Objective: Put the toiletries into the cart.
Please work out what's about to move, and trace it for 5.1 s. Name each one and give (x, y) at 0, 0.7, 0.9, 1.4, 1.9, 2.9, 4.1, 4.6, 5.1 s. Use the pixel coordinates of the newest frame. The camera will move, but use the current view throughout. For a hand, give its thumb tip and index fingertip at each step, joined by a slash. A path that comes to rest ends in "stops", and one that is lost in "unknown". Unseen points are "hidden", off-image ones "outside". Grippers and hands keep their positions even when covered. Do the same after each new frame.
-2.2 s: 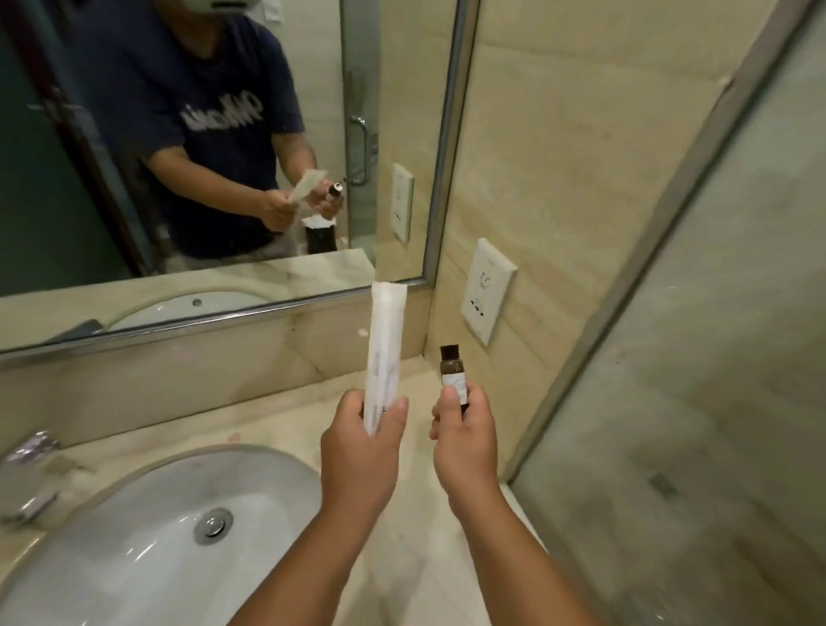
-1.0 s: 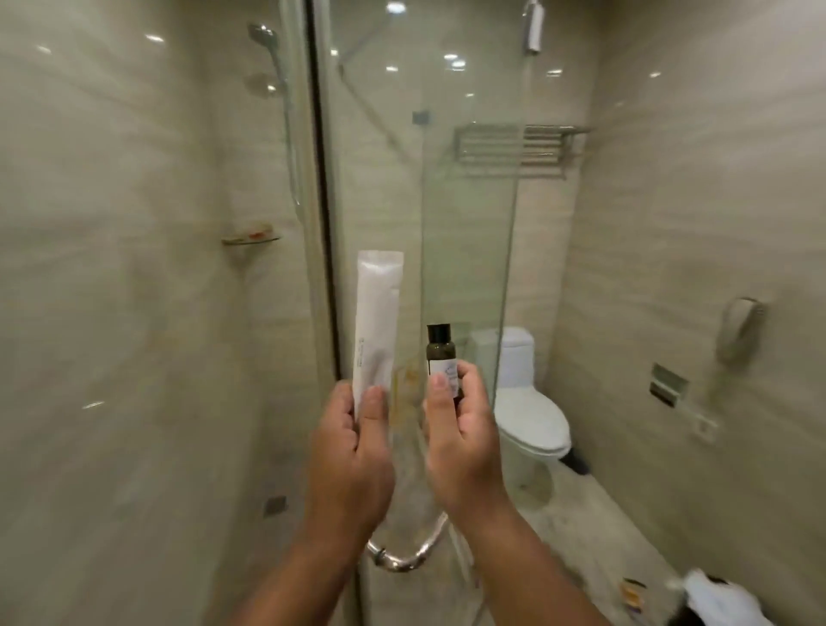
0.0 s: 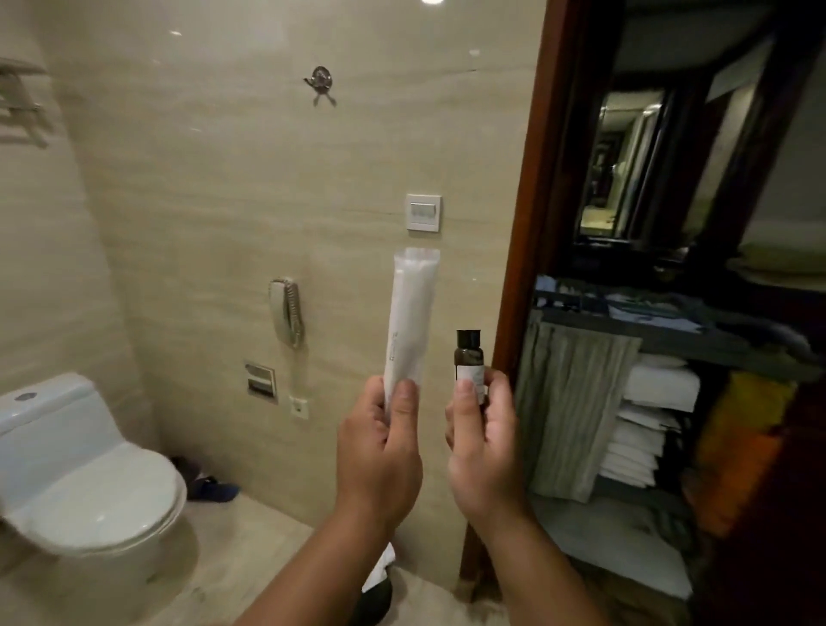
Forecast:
long white toiletry packet: (410, 327) (587, 277) (622, 265) (630, 250) (615, 243) (562, 276) (547, 282) (557, 266) (597, 241)
small dark bottle with white label: (470, 368) (625, 305) (661, 290) (659, 268) (634, 258) hidden hidden hidden hidden
left hand: (410, 380)/(415, 409) (581, 301)/(583, 320) (621, 289)/(621, 300) (629, 267)/(629, 279) (615, 256)/(616, 264) (559, 286)/(563, 292) unknown
right hand: (461, 378)/(448, 374) (617, 309)/(607, 313) (652, 295)/(642, 298) (657, 269)/(649, 274) (633, 261)/(628, 263) (569, 303)/(571, 306) (550, 282)/(548, 282) (556, 270)/(554, 262) (573, 240)/(570, 227)

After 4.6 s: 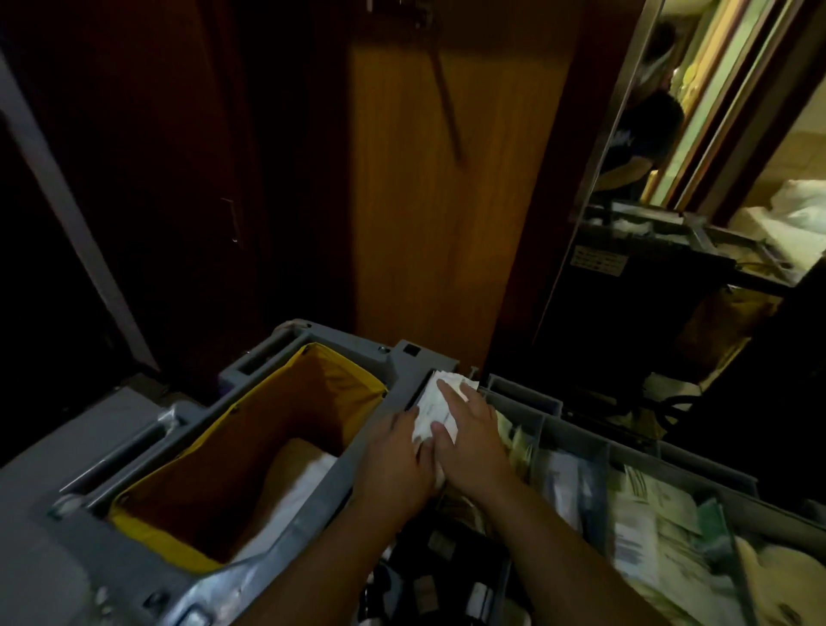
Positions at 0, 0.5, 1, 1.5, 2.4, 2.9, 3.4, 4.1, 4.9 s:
long white toiletry packet: (436, 408) (553, 554) hidden hidden hidden hidden hidden hidden hidden
left hand: (430, 432)/(420, 416) (321, 620)/(212, 501) unknown
right hand: (433, 417)/(440, 376) (340, 600)/(360, 446) unknown

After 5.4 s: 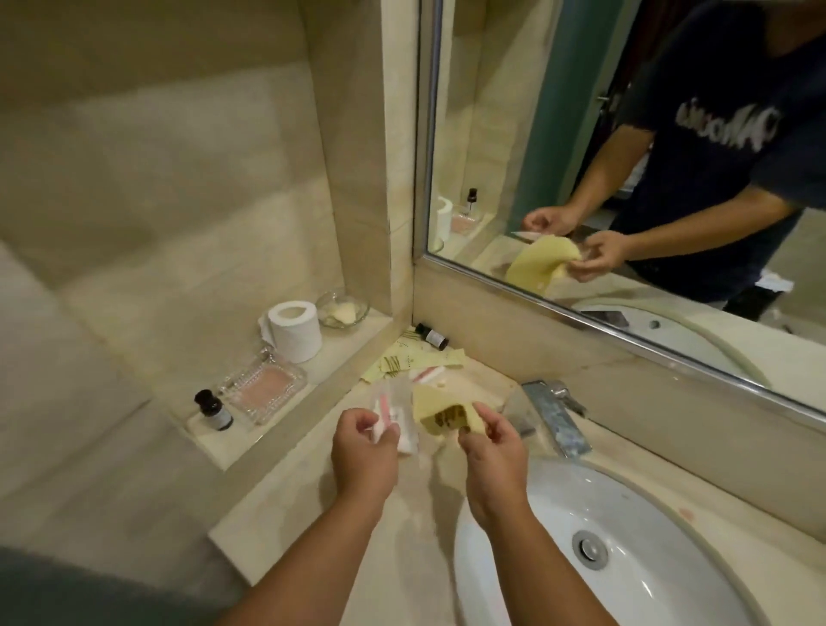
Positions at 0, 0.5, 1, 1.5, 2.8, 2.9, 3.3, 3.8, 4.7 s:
clear sachet with cotton pads and pink file: (392, 416) (94, 528) hidden hidden hidden hidden hidden hidden hidden
yellow printed cloth mitt: (444, 410) (230, 424) hidden hidden hidden hidden hidden hidden hidden
left hand: (391, 426)/(379, 421) (65, 512)/(43, 524) unknown
right hand: (460, 440)/(468, 406) (276, 420)/(255, 446) unknown

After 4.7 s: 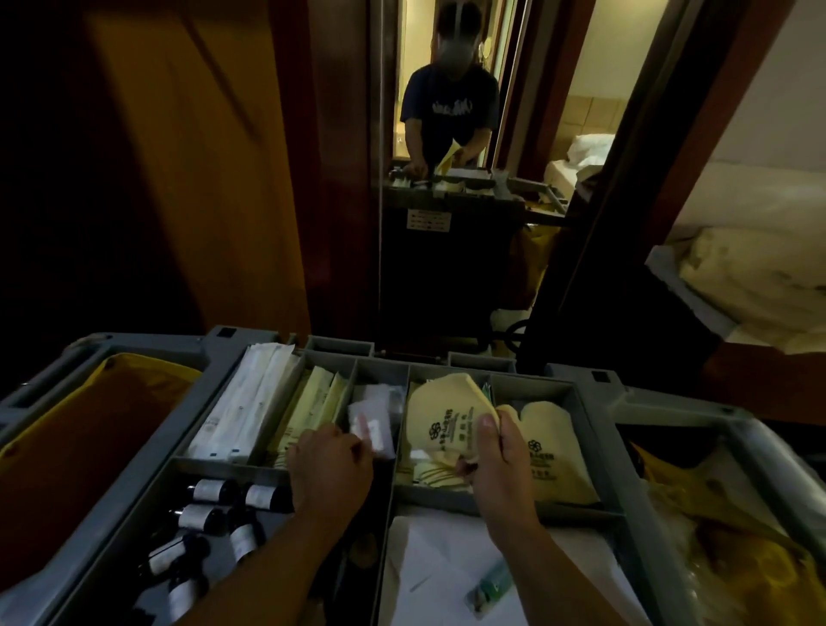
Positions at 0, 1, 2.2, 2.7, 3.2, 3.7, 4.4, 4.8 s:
yellow printed cloth mitt: (449, 419) (506, 463) (562, 442) (559, 433) (567, 458) (674, 570) hidden hidden
left hand: (366, 437)/(358, 467) (502, 383)/(489, 378) (535, 458)/(519, 420) (551, 462)/(524, 405) (544, 431)/(526, 422) (299, 549)/(259, 522) unknown
right hand: (482, 418)/(470, 429) (520, 413)/(507, 396) (569, 450)/(565, 413) (548, 445)/(547, 409) (551, 436)/(542, 422) (315, 524)/(298, 456) unknown

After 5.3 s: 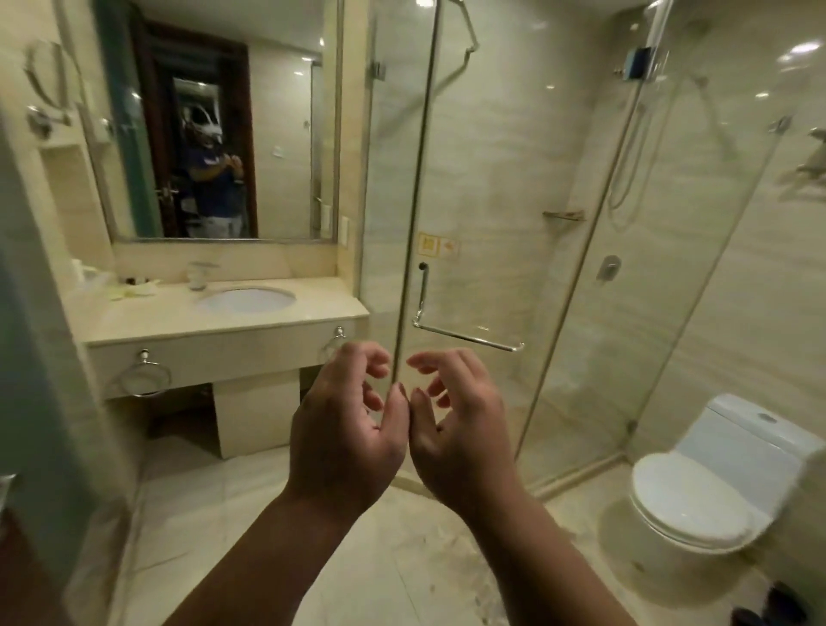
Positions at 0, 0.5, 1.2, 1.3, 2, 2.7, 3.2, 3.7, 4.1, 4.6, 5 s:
clear sachet with cotton pads and black print: hidden hidden hidden hidden (146, 285) (146, 285) (144, 284) (141, 279) (148, 258) (138, 207) (124, 195)
small round cream soap: hidden hidden hidden hidden hidden (151, 293) (151, 293) (160, 292) (164, 264) (151, 209) (121, 202)
left hand: (399, 382)/(390, 359) (308, 297)/(302, 284) (270, 267)/(265, 257) (255, 266)/(249, 256) (203, 265)/(196, 260) (165, 304)/(146, 299) (143, 291)/(132, 288) (133, 284)/(136, 288) (133, 265)/(140, 266) (124, 215)/(130, 220) (118, 210)/(123, 213)
right hand: (409, 387)/(404, 362) (320, 302)/(314, 284) (279, 268)/(273, 257) (263, 268)/(257, 256) (207, 263)/(206, 252) (168, 297)/(169, 285) (148, 285)/(152, 277) (153, 285)/(160, 279) (159, 259)/(160, 256) (147, 209)/(148, 199) (122, 205)/(122, 189)

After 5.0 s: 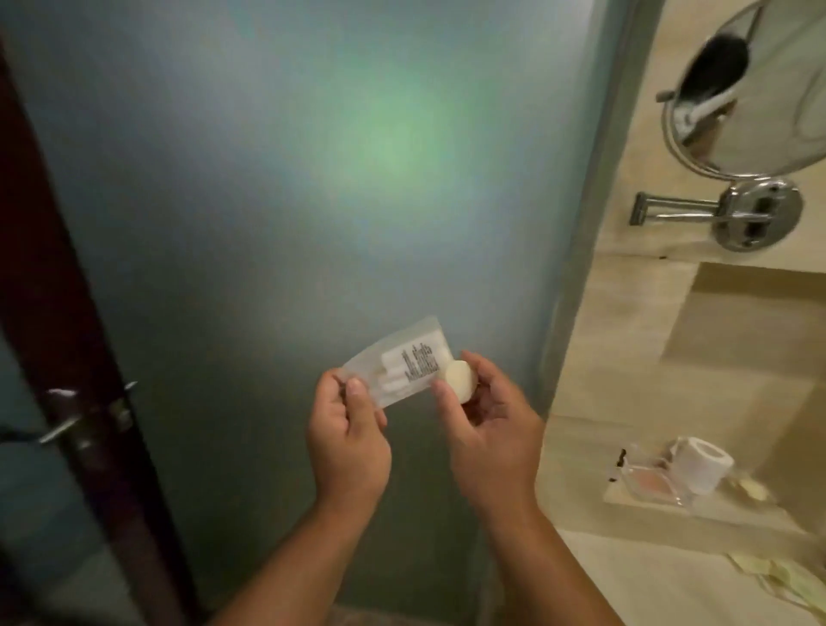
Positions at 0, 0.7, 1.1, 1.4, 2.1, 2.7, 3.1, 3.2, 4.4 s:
clear sachet with cotton pads and black print: (399, 363) outside outside outside outside outside outside outside outside
small round cream soap: (458, 381) outside outside outside outside outside outside outside outside
left hand: (351, 377)/(368, 391) outside outside outside outside outside outside outside outside
right hand: (434, 383)/(459, 356) outside outside outside outside outside outside outside outside

